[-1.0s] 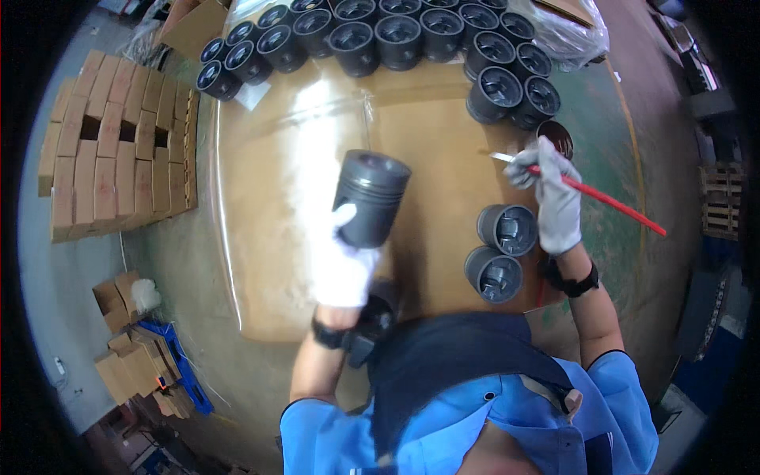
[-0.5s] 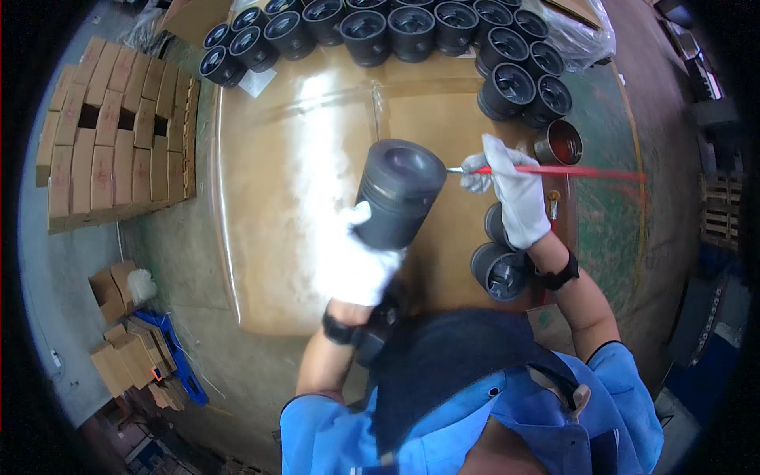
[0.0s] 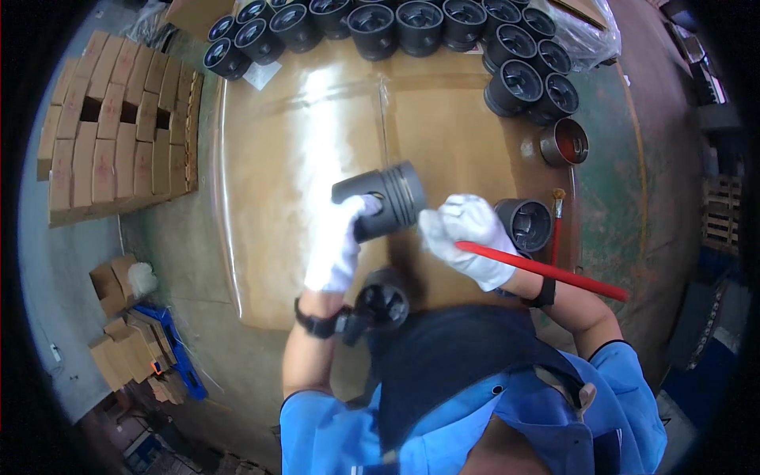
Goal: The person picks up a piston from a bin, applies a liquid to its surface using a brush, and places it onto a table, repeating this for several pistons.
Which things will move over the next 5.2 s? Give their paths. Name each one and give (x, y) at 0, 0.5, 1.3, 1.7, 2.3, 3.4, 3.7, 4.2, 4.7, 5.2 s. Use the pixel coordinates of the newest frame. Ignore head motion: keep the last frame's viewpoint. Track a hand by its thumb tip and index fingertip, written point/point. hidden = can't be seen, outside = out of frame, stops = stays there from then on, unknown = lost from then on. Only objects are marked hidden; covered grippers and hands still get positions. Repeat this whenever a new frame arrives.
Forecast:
red-handled thin brush: (528, 265) (557, 205) (621, 181) (622, 191) (573, 203) (581, 212) (584, 212) (628, 206) (612, 199) (557, 216)
dark gray piston: (380, 201) (324, 55) (330, 42) stops
dark gray piston: (382, 299) (382, 299) (386, 293) (377, 258) (433, 194) (288, 78) (285, 55) stops
dark gray piston: (505, 270) (505, 270) (505, 270) (505, 270) (505, 270) (505, 270) (505, 270) (502, 270) (419, 226) (427, 202)
left hand: (367, 201)/(376, 199) (334, 54)/(330, 51) (414, 316)/(379, 322) (372, 263)/(375, 260) (399, 209)/(421, 192) (300, 77)/(294, 73) (299, 58)/(295, 49) (501, 285)/(494, 284) (406, 233)/(415, 221) (401, 207)/(421, 198)
right hand: (425, 221)/(441, 230) (484, 178)/(488, 200) (595, 148)/(581, 154) (600, 148)/(583, 153) (527, 160)/(505, 185) (520, 187)/(516, 203) (525, 183)/(521, 190) (607, 163)/(588, 165) (591, 154)/(570, 156) (507, 174)/(485, 197)

